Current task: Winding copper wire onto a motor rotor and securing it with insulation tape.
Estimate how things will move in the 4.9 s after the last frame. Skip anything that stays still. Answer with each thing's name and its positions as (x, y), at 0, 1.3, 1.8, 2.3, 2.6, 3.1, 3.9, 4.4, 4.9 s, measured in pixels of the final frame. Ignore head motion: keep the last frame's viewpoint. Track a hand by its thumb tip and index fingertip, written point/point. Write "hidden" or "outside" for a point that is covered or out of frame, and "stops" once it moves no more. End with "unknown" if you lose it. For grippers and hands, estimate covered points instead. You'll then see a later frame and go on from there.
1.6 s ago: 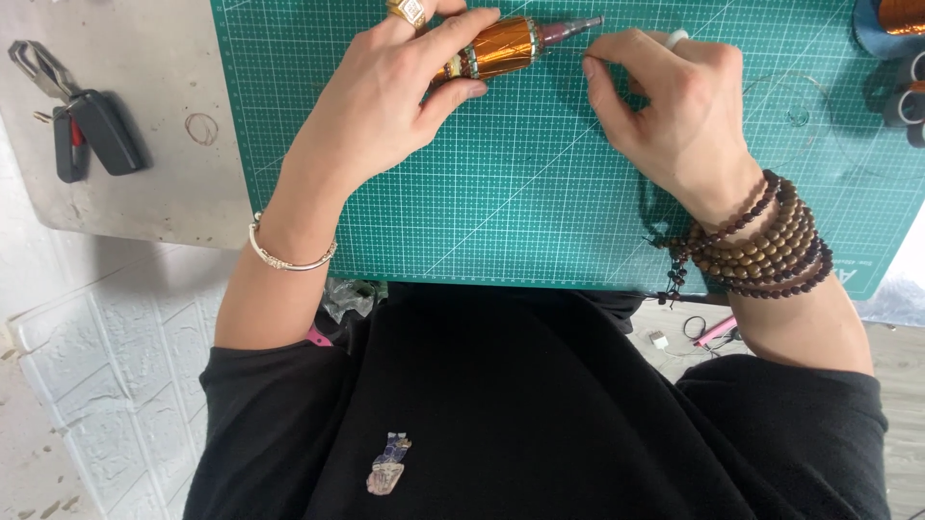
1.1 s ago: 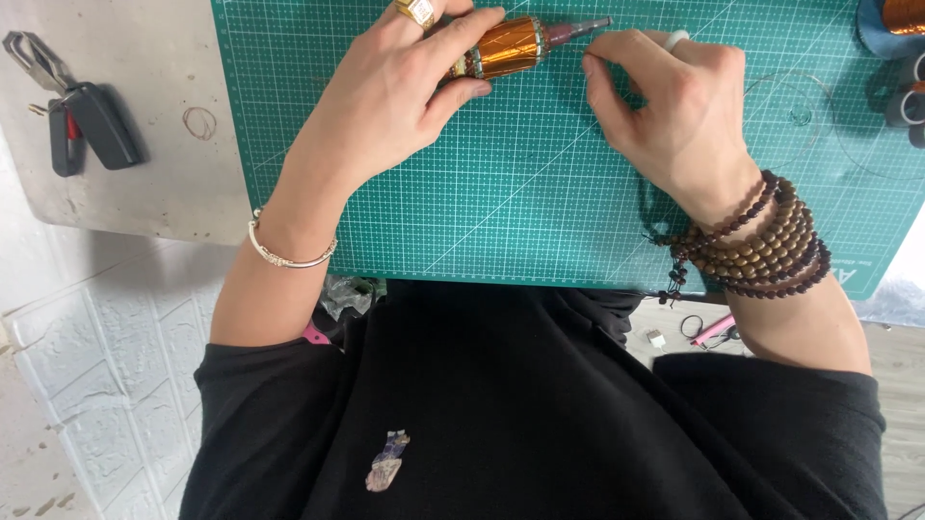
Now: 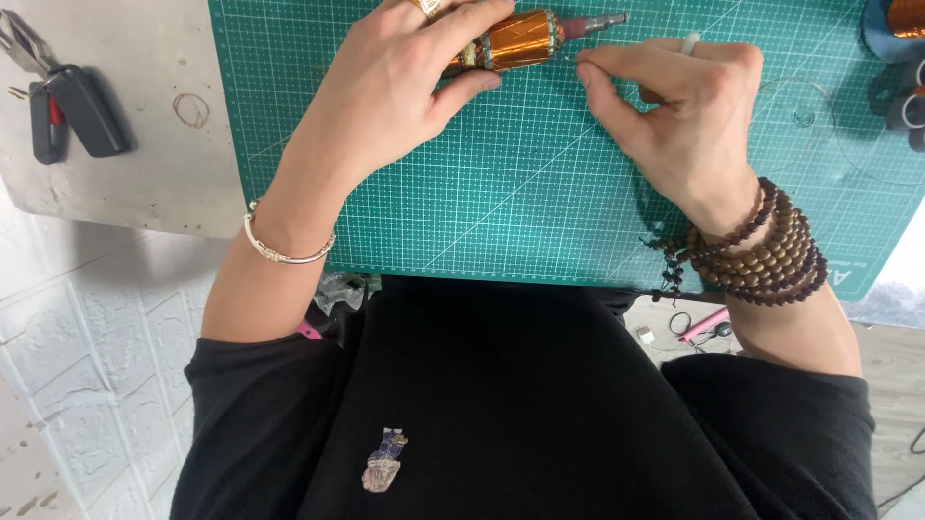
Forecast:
copper-wound motor rotor: (520, 39) (522, 38) (522, 37) (519, 40) (523, 41) (524, 41) (521, 44) (530, 16) (522, 36)
thin copper wire strand: (577, 59) (579, 42) (576, 43) (570, 46) (570, 48) (567, 47) (573, 47) (568, 73) (560, 86)
left hand: (493, 77)/outside (492, 74)/(502, 3) (489, 75)/(496, 4) (489, 75)/(497, 11) (489, 74)/(497, 10) (491, 73)/(498, 11) (491, 75)/(503, 10) (562, 64)/(562, 40) (540, 68)/(539, 83)
right hand: (582, 58)/(582, 64) (588, 34)/(584, 38) (587, 32)/(589, 38) (582, 41)/(583, 42) (579, 37)/(580, 47) (579, 35)/(583, 45) (585, 35)/(588, 41) (587, 65)/(591, 59) (565, 92)/(571, 89)

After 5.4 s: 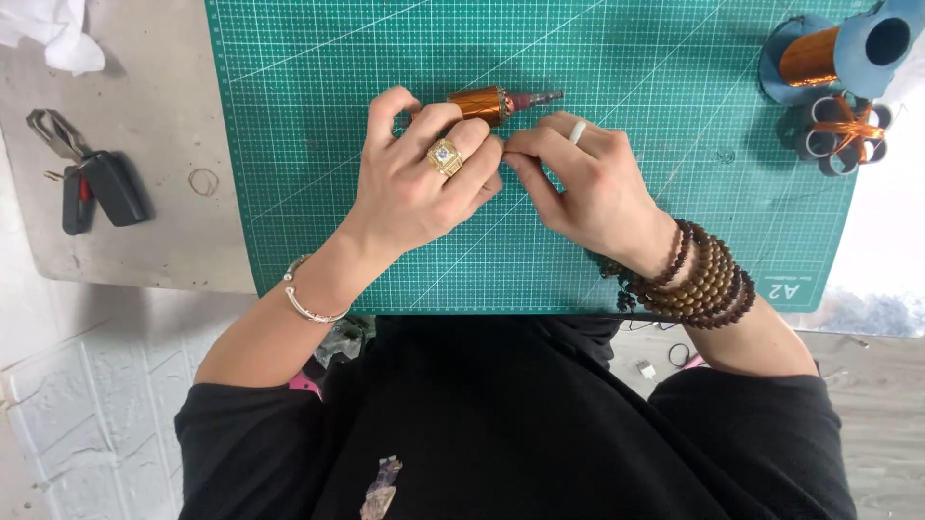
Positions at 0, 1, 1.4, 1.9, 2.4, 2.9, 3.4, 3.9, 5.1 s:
thin copper wire strand: (503, 153) (521, 142) (531, 134) (503, 149) (540, 114) (537, 110) (514, 117) (530, 116) (515, 115)
left hand: (479, 137)/(484, 147) (502, 142)/(492, 140) (478, 139)/(466, 144) (485, 145)/(461, 151) (454, 110)/(431, 81) (450, 130)/(440, 88) (452, 133)/(450, 91) stops
right hand: (509, 151)/(512, 153) (540, 138)/(544, 143) (571, 119)/(580, 77) (525, 140)/(527, 145) (550, 108)/(555, 114) (547, 102)/(554, 112) (518, 115)/(529, 108) (536, 104)/(546, 118) (526, 101)/(530, 112)

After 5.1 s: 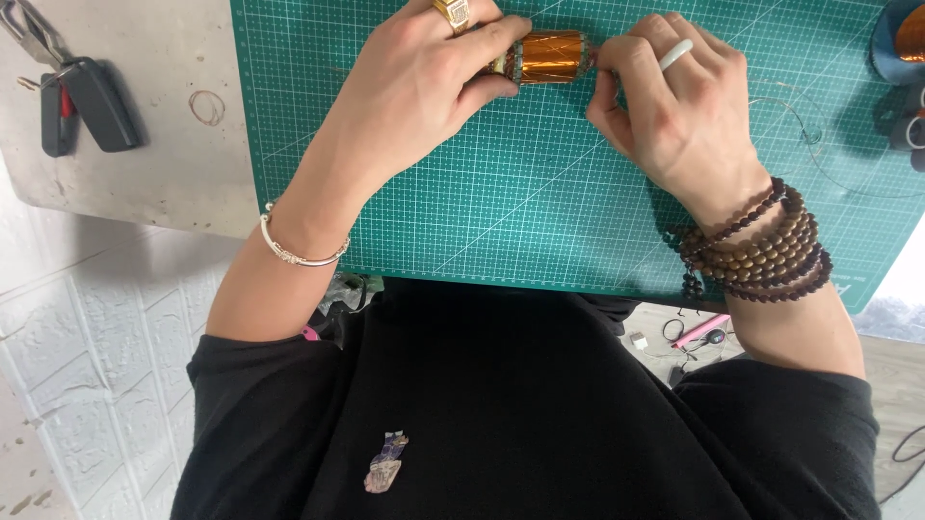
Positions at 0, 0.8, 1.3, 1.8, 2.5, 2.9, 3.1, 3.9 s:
copper-wound motor rotor: (552, 56) (550, 58) (548, 58) (528, 58) (452, 75) (463, 73) (459, 79) (397, 100)
thin copper wire strand: (594, 66) (596, 67) (603, 68) (623, 62) (597, 73) (419, 99) (419, 102) (625, 85)
left hand: (510, 84)/(520, 32) (510, 82)/(518, 30) (510, 76)/(496, 52) (484, 62)/(467, 71) (401, 80)/(385, 88) (402, 90)/(394, 100) (403, 93)/(395, 96) (324, 120)/(315, 124)
right hand: (609, 50)/(614, 64) (605, 56)/(612, 60) (612, 53)/(625, 66) (637, 55)/(651, 58) (623, 93)/(653, 31) (545, 77)/(532, 76) (537, 78)/(535, 87) (738, 47)/(733, 66)

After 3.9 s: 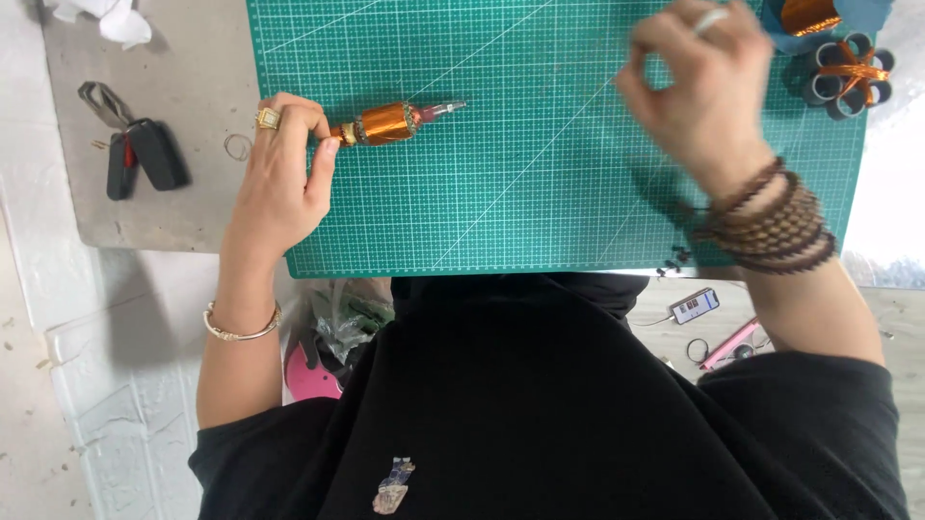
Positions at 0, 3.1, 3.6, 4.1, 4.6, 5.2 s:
copper-wound motor rotor: (386, 124) (529, 100) (529, 100) (529, 100) (529, 98) (527, 113)
thin copper wire strand: (556, 79) hidden hidden hidden hidden (489, 122)
six-ring holder wrapped in copper wire: (847, 75) (763, 99) (829, 124) (842, 147) (757, 106) (757, 106)
right hand: (639, 42)/(638, 55) (739, 120)/(768, 72) (797, 140)/(853, 103) (807, 114)/(834, 91) (566, 120)/(567, 79) (538, 126)/(545, 87)

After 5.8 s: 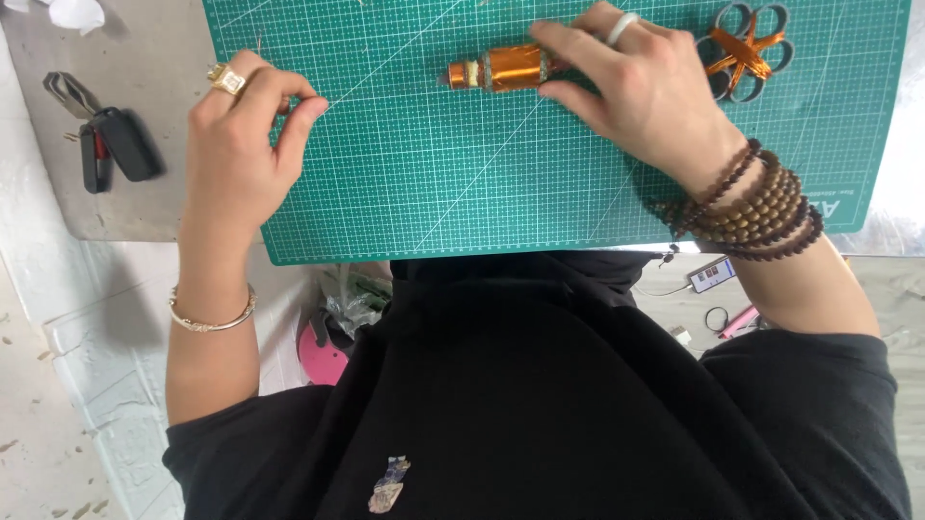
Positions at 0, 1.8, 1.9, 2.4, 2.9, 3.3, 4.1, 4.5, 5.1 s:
copper-wound motor rotor: (516, 68) (523, 59) (523, 59) (527, 67) (529, 71) (527, 80) (521, 89) stops
thin copper wire strand: (369, 97) (381, 115) (386, 110) (432, 97) (485, 83) (481, 101) (402, 155) (351, 140) (435, 65)
left hand: (318, 91)/(303, 102) (306, 145)/(299, 147) (302, 140)/(300, 142) (493, 102)/(479, 60) (475, 80)/(471, 83) (471, 99)/(460, 103) (372, 142)/(349, 159) (271, 105)/(258, 133) (249, 59)/(244, 74)
right hand: (538, 84)/(543, 29) outside (577, 2)/outside (621, 105)/(625, 57) (590, 86)/(592, 62) (564, 90)/(563, 61) (435, 160)/(438, 156) (415, 169)/(396, 130) (617, 34)/(604, 41)

